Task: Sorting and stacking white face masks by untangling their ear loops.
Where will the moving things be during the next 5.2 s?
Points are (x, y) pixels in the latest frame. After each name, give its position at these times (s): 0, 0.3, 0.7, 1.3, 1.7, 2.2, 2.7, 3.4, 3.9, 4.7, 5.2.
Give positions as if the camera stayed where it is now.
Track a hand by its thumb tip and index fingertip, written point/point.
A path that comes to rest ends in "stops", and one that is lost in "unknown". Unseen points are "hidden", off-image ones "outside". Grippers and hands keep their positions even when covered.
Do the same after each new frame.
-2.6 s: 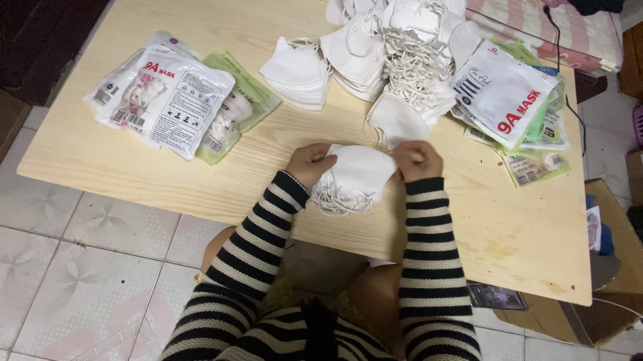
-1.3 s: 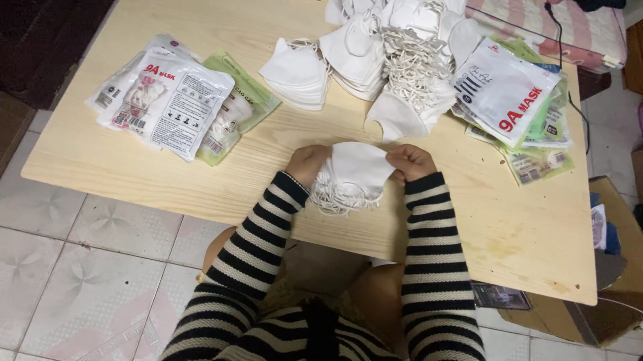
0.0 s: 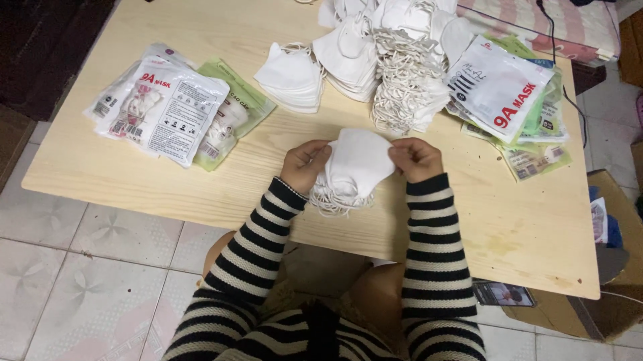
stack of white face masks: (344, 187) (348, 179) (349, 177) (328, 132) (332, 145) (345, 175) (335, 172) (346, 180) (349, 177) (335, 174) (344, 179)
bundle of white face masks: hidden hidden hidden (330, 187) (386, 133) (391, 139) (402, 130) stops
white face mask: hidden hidden hidden hidden hidden hidden (385, 167) (350, 179) hidden hidden hidden
white face mask: hidden hidden hidden hidden hidden hidden hidden hidden hidden (364, 177) (348, 177)
left hand: (328, 146)/(332, 143) (326, 146)/(332, 142) (340, 154)/(342, 148) (301, 126)/(304, 122) (310, 135)/(310, 127) (331, 155)/(333, 154) (324, 152)/(331, 147) (338, 154)/(344, 147) (333, 152)/(338, 146) (328, 148)/(336, 143) (326, 150)/(334, 149)
right hand: (391, 151)/(393, 144) (382, 155)/(384, 150) (378, 156)/(380, 149) (332, 180)/(349, 147) (387, 140)/(404, 120) (405, 143)/(420, 124) (399, 154)/(404, 148) (356, 161)/(359, 156) (408, 146)/(423, 131) (378, 157)/(383, 149) (361, 158)/(367, 150)

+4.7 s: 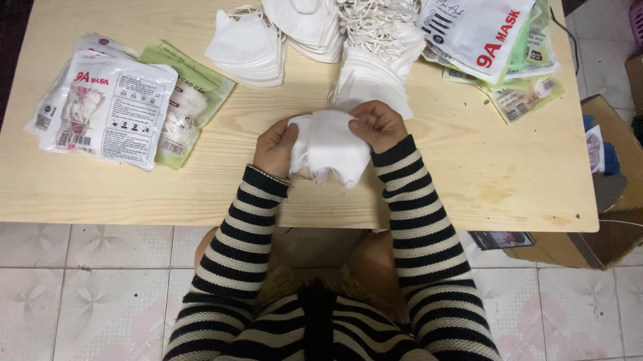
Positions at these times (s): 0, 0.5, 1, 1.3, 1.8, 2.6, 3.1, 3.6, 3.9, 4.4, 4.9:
stack of white face masks: (306, 147) (318, 151) (319, 150) (303, 145) (319, 151) (316, 147) (315, 147) (310, 144) (314, 140) stops
white face mask: (338, 145) (322, 148) (323, 147) (345, 133) (323, 148) (319, 143) hidden hidden hidden hidden hidden
white face mask: hidden hidden hidden hidden hidden hidden (371, 103) (343, 110) (319, 137) hidden hidden
right hand: (349, 122)/(354, 112) (331, 125)/(338, 116) (335, 125)/(339, 117) (365, 112)/(370, 99) (336, 124)/(340, 115) (338, 128)/(340, 118) (397, 116)/(414, 99) (374, 105)/(384, 99) (342, 124)/(345, 120) (384, 113)/(398, 97) (381, 110)/(392, 103)

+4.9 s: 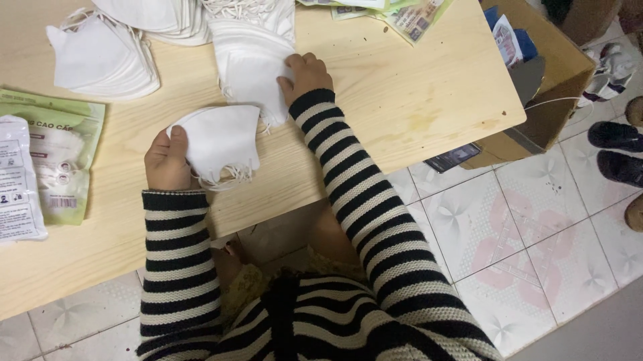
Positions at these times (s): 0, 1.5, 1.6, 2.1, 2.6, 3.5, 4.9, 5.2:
stack of white face masks: (219, 141) (225, 142) (220, 144) (230, 144) (231, 143) (226, 144) (232, 147) (230, 147)
white face mask: (257, 78) (255, 71) (252, 94) (229, 139) hidden hidden hidden hidden
left hand: (178, 126)/(186, 119) (180, 126)/(187, 120) (178, 126)/(187, 121) (183, 119)/(194, 113) (199, 133)/(187, 110) (193, 126)/(199, 119) (197, 125)/(206, 123) (193, 124)/(206, 124)
right hand: (280, 77)/(289, 65) (288, 57)/(296, 52) (273, 73)/(281, 61) (242, 120)/(245, 111) (260, 91)/(265, 75) (271, 68)/(275, 63) (281, 52)/(286, 51) (271, 65)/(275, 62)

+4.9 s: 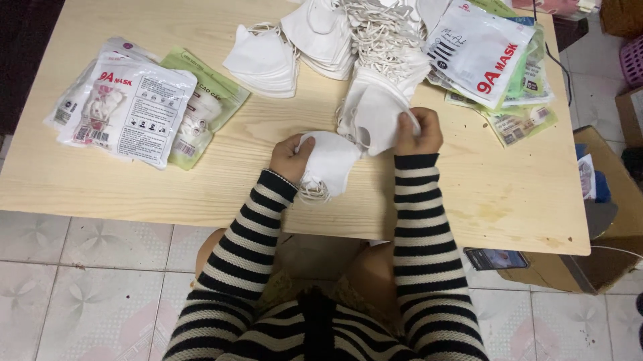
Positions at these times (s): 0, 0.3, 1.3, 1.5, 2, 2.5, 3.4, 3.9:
white face mask: hidden hidden (371, 115) (368, 116) (354, 141) hidden hidden hidden
right hand: (407, 111)/(412, 112) (398, 117)/(400, 116) (373, 138)/(391, 117) (373, 134)/(384, 127) (374, 122)/(381, 118) (367, 126)/(374, 119) (363, 134)/(366, 128) (389, 125)/(398, 117)

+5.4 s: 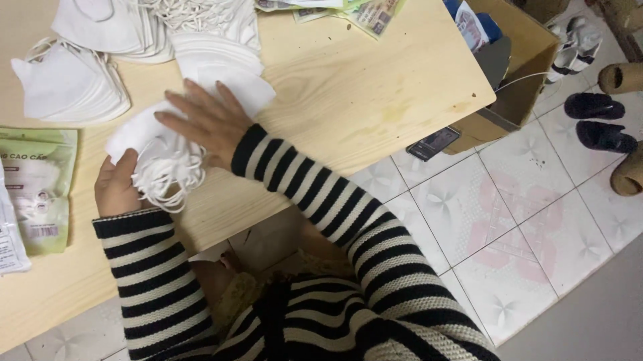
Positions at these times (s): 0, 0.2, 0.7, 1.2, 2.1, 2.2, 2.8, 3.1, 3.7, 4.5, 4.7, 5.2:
stack of white face masks: (159, 152) (168, 164) (170, 141) (169, 138) (177, 151) (174, 152) (176, 154) (169, 155) (171, 152) (169, 176) (159, 180) (167, 180)
left hand: (133, 151)/(129, 140) (139, 152)/(119, 141) (102, 142)/(132, 127) (104, 129)/(119, 115) (105, 137)/(142, 127) (96, 140)/(138, 129) (155, 144)/(160, 139) (160, 150)/(140, 135) (106, 143)/(94, 127) (96, 141)/(138, 131) (92, 145)/(134, 126) (109, 140)/(142, 124)
right hand: (202, 177)/(160, 114) (202, 153)/(178, 138) (193, 166)/(183, 109) (195, 159)/(185, 108) (211, 162)/(184, 127) (214, 163)/(187, 130) (202, 139)/(173, 120) (216, 109)/(205, 82) (181, 156)/(182, 130) (185, 178)/(175, 160) (170, 167)/(155, 131) (176, 180)/(163, 164)

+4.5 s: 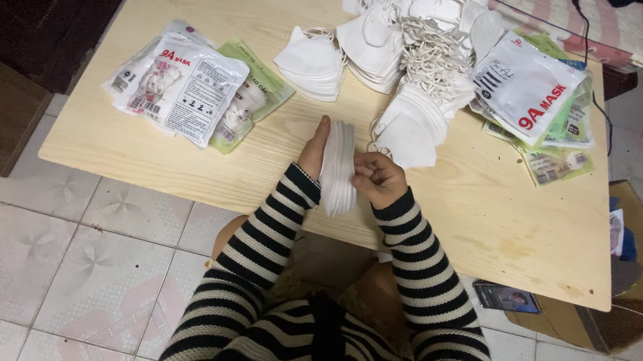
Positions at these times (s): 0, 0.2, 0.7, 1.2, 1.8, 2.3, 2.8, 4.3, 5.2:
left hand: (329, 115)/(339, 123) (332, 118)/(345, 121) (332, 119)/(345, 121) (332, 119)/(345, 122) (333, 121)/(344, 121) (336, 123)/(353, 124) (343, 115)/(347, 113) (340, 118)/(344, 119) (349, 118)/(348, 127)
right hand: (351, 177)/(353, 160) (357, 165)/(369, 138) (351, 175)/(353, 160) (348, 176)/(352, 160) (354, 174)/(353, 158) (353, 171)/(365, 136) (359, 166)/(367, 139) (357, 168)/(357, 149) (355, 173)/(359, 151)

